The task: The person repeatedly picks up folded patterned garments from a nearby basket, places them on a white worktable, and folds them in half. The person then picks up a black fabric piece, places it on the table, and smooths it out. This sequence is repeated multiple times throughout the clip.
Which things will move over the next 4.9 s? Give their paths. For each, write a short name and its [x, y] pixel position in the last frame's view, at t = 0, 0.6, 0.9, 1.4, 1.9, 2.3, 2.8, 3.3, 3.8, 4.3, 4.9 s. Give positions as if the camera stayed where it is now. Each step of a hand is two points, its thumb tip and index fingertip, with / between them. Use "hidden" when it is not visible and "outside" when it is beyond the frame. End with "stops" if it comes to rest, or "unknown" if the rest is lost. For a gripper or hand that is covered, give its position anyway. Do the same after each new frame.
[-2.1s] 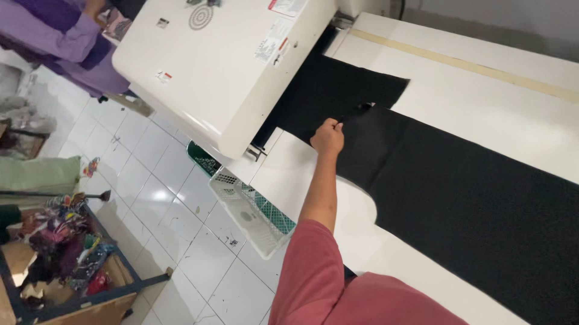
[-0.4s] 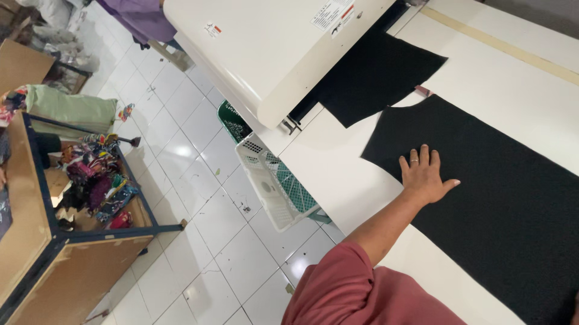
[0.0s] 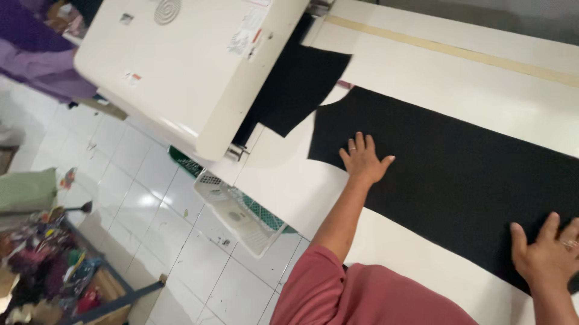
black-backed patterned garment panel: [448, 172] [480, 190] [477, 189] [479, 187] [463, 175] [456, 167] [443, 159] [432, 152] [419, 144] [405, 137] [394, 130]
left hand: [392, 158]/[368, 136] [389, 153]/[366, 130] [385, 148]/[363, 123] [409, 161]/[374, 128] [398, 152]/[366, 119] [393, 145]/[361, 114] [385, 139]/[355, 108] [378, 134]/[347, 104] [366, 123]/[337, 97] [356, 116]/[328, 91] [367, 122]/[339, 94]

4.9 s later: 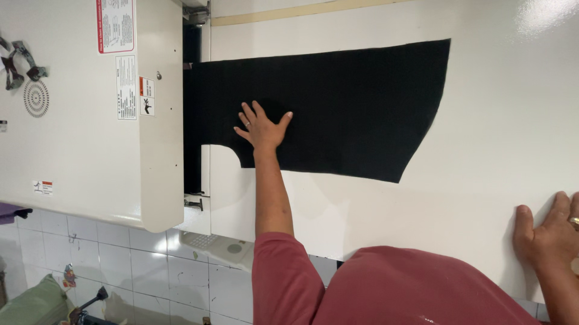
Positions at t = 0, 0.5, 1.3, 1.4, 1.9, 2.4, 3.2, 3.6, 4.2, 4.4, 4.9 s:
black-backed patterned garment panel: [317, 113] [318, 114] [378, 111] [385, 111] [388, 115] [398, 157] stops
black-backed patterned garment panel: hidden hidden outside outside outside outside [441, 155] [442, 157] [437, 156] [434, 164] [468, 153]
left hand: [292, 115]/[254, 103] [385, 93]/[351, 61] [400, 158]/[367, 124] [393, 169]/[362, 136] [379, 182]/[348, 152] [416, 186]/[398, 154] [421, 154]/[427, 151] [420, 166]/[428, 160] [419, 175]/[421, 167] [404, 169]/[406, 166] [462, 243]/[455, 222]
right hand: [524, 211]/[569, 201] [523, 214]/[565, 203] [576, 199]/outside [571, 187]/outside outside outside [432, 212]/[447, 195] [453, 197]/[443, 200] [452, 196]/[445, 203] [479, 184]/[471, 186] [465, 87]/[452, 76]

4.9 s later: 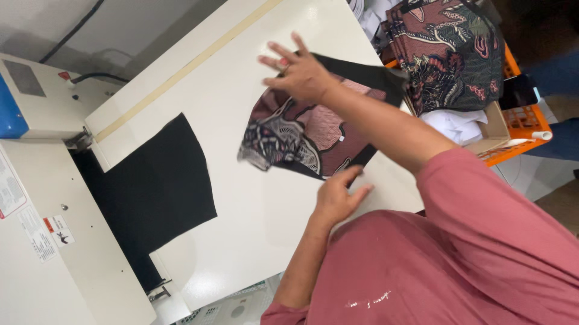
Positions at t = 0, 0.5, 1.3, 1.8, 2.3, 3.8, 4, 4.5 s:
black-backed patterned garment panel: [321, 122] [304, 132] [291, 139] [298, 133] [303, 136] [287, 134] [282, 136] [275, 134]
left hand: [365, 191]/[356, 177] [313, 182]/[281, 168] [342, 147]/[327, 134] [307, 141]/[312, 141] [226, 183]/[230, 184] [239, 168]/[202, 173] [236, 167]/[199, 172] [230, 166]/[193, 170]
right hand: [286, 79]/[271, 77] [365, 112]/[384, 90] [339, 130]/[339, 130] [342, 118]/[342, 119] [382, 92]/[386, 95] [397, 116]/[406, 102] [399, 117]/[406, 104] [402, 119]/[409, 105]

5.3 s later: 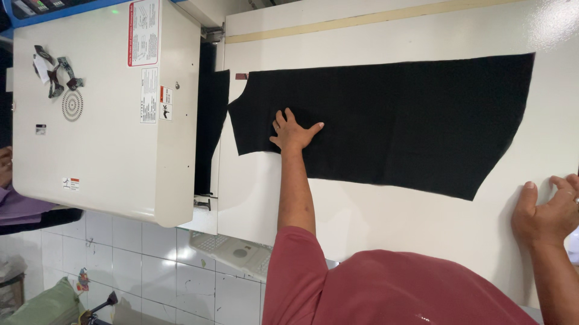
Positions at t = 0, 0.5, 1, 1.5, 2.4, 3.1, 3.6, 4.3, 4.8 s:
black-backed patterned garment panel: [383, 125] [377, 121] [367, 118] [352, 116] [334, 113] [324, 111] [319, 115] [298, 119] [298, 119]
left hand: [323, 126]/[287, 109] [330, 129]/[286, 118] [310, 124]/[265, 120] [297, 122]/[255, 118] [282, 121]/[241, 118] [314, 114]/[274, 101] [413, 120]/[382, 84] [390, 178]/[360, 143] [434, 178]/[431, 160]
right hand: [535, 196]/[554, 191] [534, 195]/[554, 190] [536, 194]/[556, 189] [541, 195]/[562, 189] [547, 191]/[571, 188] [544, 195]/[567, 190] [531, 191]/[552, 189] outside outside

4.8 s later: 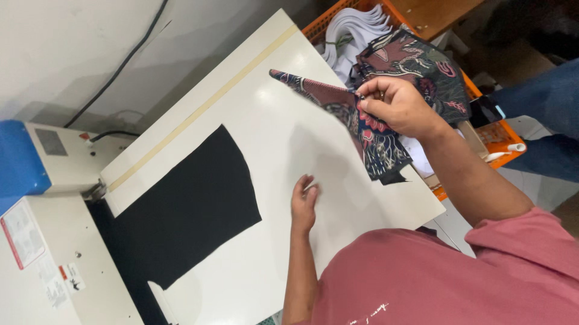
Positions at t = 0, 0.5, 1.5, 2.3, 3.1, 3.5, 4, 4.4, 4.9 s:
black-backed patterned garment panel: [362, 122] [315, 179] [341, 172] [294, 170] [311, 174] [291, 183] [298, 181] stops
left hand: [311, 189]/[306, 175] [302, 176]/[306, 173] [356, 216]/[353, 207] [264, 220]/[261, 214] [276, 209]/[266, 215] [203, 246]/[183, 244] [232, 234]/[213, 237] [251, 224]/[225, 230] [249, 221]/[224, 229]
right hand: [365, 104]/[360, 98] [333, 183]/[334, 167] [319, 151]/[319, 151] [324, 172]/[323, 143] [348, 153]/[362, 125] [357, 126]/[366, 120] [365, 113]/[372, 100] [348, 140]/[356, 111] [339, 147]/[350, 114]

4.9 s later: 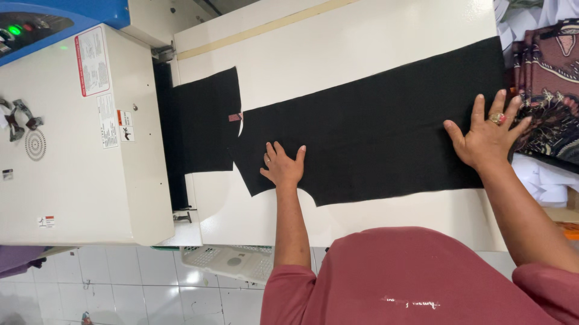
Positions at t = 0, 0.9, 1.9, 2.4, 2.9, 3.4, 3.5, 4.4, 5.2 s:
black-backed patterned garment panel: [375, 135] [381, 129] [367, 118] [359, 113] [353, 111] [345, 107] [343, 106] [324, 103] [306, 103]
left hand: [304, 147]/[275, 142] [312, 136]/[282, 131] [312, 128]/[274, 116] [297, 120]/[259, 114] [290, 117]/[251, 113] [283, 114]/[245, 111] [282, 114]/[243, 110] [266, 112]/[228, 110] [252, 114]/[215, 113]
right hand: [445, 122]/[480, 93] [446, 152]/[477, 122] [470, 167]/[498, 153] [474, 170]/[503, 155] [480, 173]/[511, 160] [486, 176]/[518, 161] [486, 176]/[519, 162] [488, 172]/[509, 167] [499, 175]/[521, 170]

